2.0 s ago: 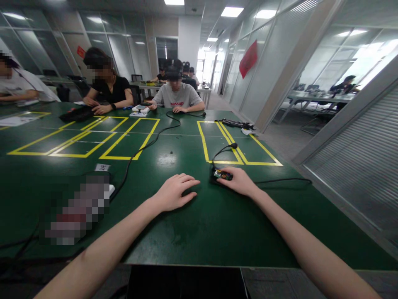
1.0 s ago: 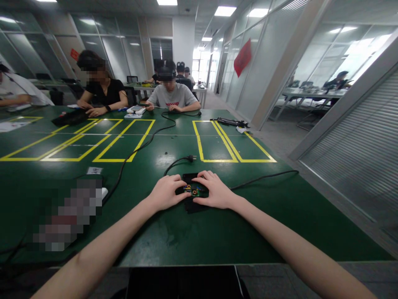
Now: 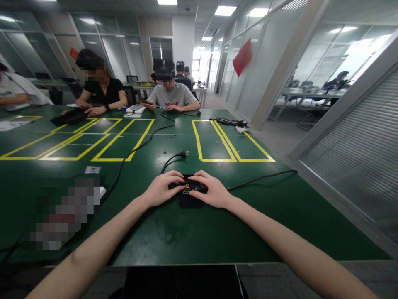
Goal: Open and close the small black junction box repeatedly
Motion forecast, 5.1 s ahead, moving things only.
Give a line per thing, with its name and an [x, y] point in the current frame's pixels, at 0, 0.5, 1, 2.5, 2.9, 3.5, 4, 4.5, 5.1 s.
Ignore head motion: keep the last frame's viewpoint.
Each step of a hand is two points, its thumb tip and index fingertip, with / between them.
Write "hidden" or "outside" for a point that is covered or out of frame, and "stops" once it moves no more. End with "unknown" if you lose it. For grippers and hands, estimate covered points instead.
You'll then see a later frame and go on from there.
left hand: [182, 186]/[185, 184] [184, 190]/[182, 193] [184, 198]/[179, 200] [180, 188]/[179, 193] [181, 189]/[179, 193] [178, 193]/[180, 192] [181, 192]/[180, 194] [180, 192]/[175, 197] [177, 193]/[177, 198]
right hand: [189, 194]/[187, 181] [199, 191]/[201, 195] [197, 197]/[201, 198] [198, 189]/[198, 190] [197, 189]/[200, 194] [198, 187]/[210, 194] [198, 189]/[203, 195] [199, 191]/[200, 194] [197, 187]/[202, 192]

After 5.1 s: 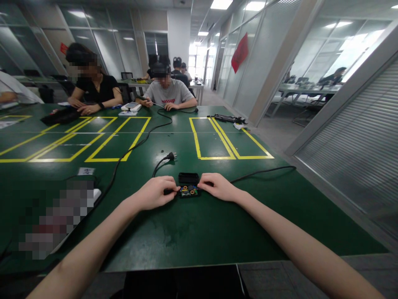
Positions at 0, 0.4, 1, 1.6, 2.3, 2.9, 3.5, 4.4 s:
black junction box lid: [188, 178] [188, 178] [188, 178] [189, 178] [188, 181] [187, 188] [188, 192] [191, 194]
left hand: [176, 193]/[176, 198] [177, 192]/[175, 198] [176, 181]/[179, 174] [181, 186]/[178, 183] [179, 186]/[177, 186] [180, 185]/[180, 187] [183, 187]/[183, 191] [190, 201]/[184, 195]
right hand: [196, 186]/[202, 191] [197, 186]/[202, 191] [197, 183]/[195, 177] [199, 183]/[195, 174] [197, 182]/[192, 177] [194, 190]/[192, 186] [196, 198]/[193, 191] [194, 202]/[194, 197]

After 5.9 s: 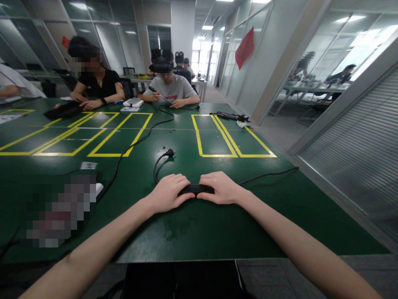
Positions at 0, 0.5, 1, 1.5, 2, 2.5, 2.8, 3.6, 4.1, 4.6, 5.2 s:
circuit board with black power cord: [196, 190] [198, 187] [193, 184] [193, 183] [196, 179] [257, 141] [260, 155] [257, 158] [258, 156] [266, 157] [205, 194]
black junction box base: [196, 192] [199, 192] [193, 188] [192, 186] [195, 183] [255, 143] [258, 156] [255, 162] [256, 161] [258, 162] [200, 205]
black junction box lid: [196, 188] [199, 186] [193, 183] [193, 180] [196, 178] [257, 139] [260, 153] [260, 152] [256, 154] [253, 156] [196, 186]
left hand: [195, 194]/[188, 190] [191, 190]/[200, 179] [193, 190]/[193, 177] [192, 189]/[189, 180] [190, 185]/[196, 173] [188, 187]/[189, 185] [187, 188]/[187, 186] [186, 188]/[187, 188] [186, 189]/[187, 189] [186, 189]/[187, 189] [192, 199]/[193, 187]
right hand: [194, 196]/[202, 192] [198, 176]/[209, 192] [193, 190]/[196, 184] [195, 187]/[194, 182] [196, 183]/[199, 178] [252, 143]/[258, 142] [254, 154]/[262, 152] [264, 153]/[263, 153] [250, 158]/[255, 156] [257, 156]/[263, 156] [203, 201]/[200, 195]

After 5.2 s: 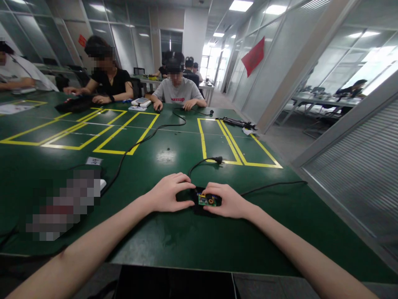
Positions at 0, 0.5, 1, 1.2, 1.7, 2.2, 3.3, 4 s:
circuit board with black power cord: [207, 199] [205, 202] [204, 196] [203, 194] [202, 194] [199, 189] [198, 193] [197, 193]
black junction box base: [203, 211] [206, 212] [204, 209] [204, 210] [200, 205] [200, 205] [199, 194] [196, 197]
black junction box lid: [198, 191] [200, 181] [197, 184] [198, 179] stops
left hand: [194, 203]/[195, 191] [196, 214]/[195, 191] [195, 213]/[192, 191] [195, 214]/[195, 186] [193, 199]/[193, 186] [186, 186]/[188, 187] [182, 193]/[185, 193] [183, 193]/[185, 196]
right hand: [204, 207]/[201, 200] [202, 210]/[198, 199] [201, 200]/[197, 194] [200, 199]/[197, 193] [199, 203]/[196, 189] [195, 195]/[192, 183] [214, 197]/[210, 198] [207, 193]/[210, 201]

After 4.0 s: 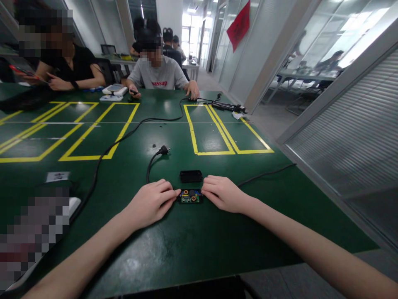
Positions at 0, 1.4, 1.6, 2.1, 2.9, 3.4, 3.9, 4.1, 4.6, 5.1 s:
circuit board with black power cord: [190, 196] [190, 196] [190, 196] [190, 196] [192, 197] [192, 202] [194, 200] [194, 200] [199, 201] [194, 200]
black junction box base: [190, 200] [190, 198] [190, 198] [188, 199] [191, 199] [191, 203] [193, 201] [193, 201] [199, 204] [193, 202]
black junction box lid: [191, 176] [188, 180] [188, 182] [188, 191] [192, 193] [192, 199] [193, 196] [194, 196] [199, 198] [193, 196]
left hand: [176, 197]/[178, 198] [177, 183]/[178, 179] [176, 183]/[177, 181] [178, 186]/[177, 187] [191, 204]/[174, 200] [194, 210]/[178, 202] [193, 207]/[183, 200] [193, 207]/[183, 199] [188, 199]/[202, 184] [194, 204]/[196, 183]
right hand: [202, 191]/[205, 198] [198, 181]/[196, 177] [198, 184]/[196, 178] [198, 197]/[198, 191] [195, 204]/[193, 193] [192, 209]/[200, 201] [193, 209]/[203, 200] [194, 209]/[204, 200] [199, 201]/[214, 208] [196, 205]/[197, 194]

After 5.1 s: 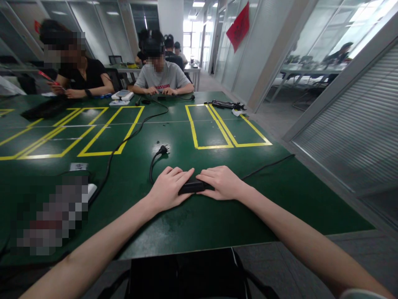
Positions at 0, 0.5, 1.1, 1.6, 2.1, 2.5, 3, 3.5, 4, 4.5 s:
circuit board with black power cord: [193, 187] [193, 184] [195, 177] [262, 133] [245, 144] [253, 143] [254, 146] [253, 143] stops
black junction box base: [193, 190] [194, 188] [196, 180] [261, 135] [244, 146] [252, 145] stops
black junction box lid: [193, 184] [193, 182] [195, 175] [262, 131] [244, 143] [252, 141] [257, 140] hidden hidden hidden
left hand: [194, 191]/[196, 173] [194, 189]/[194, 179] [192, 184]/[197, 170] [192, 188]/[194, 181] [191, 187]/[193, 182] [190, 186]/[193, 182] [190, 187]/[192, 183] stops
right hand: [196, 192]/[197, 184] [195, 189]/[196, 182] [196, 179]/[208, 175] [256, 133]/[265, 138] [241, 148]/[248, 143] [246, 144]/[250, 141] [259, 140]/[258, 138] [247, 147]/[249, 142] [247, 147]/[252, 146] [249, 145]/[256, 141]

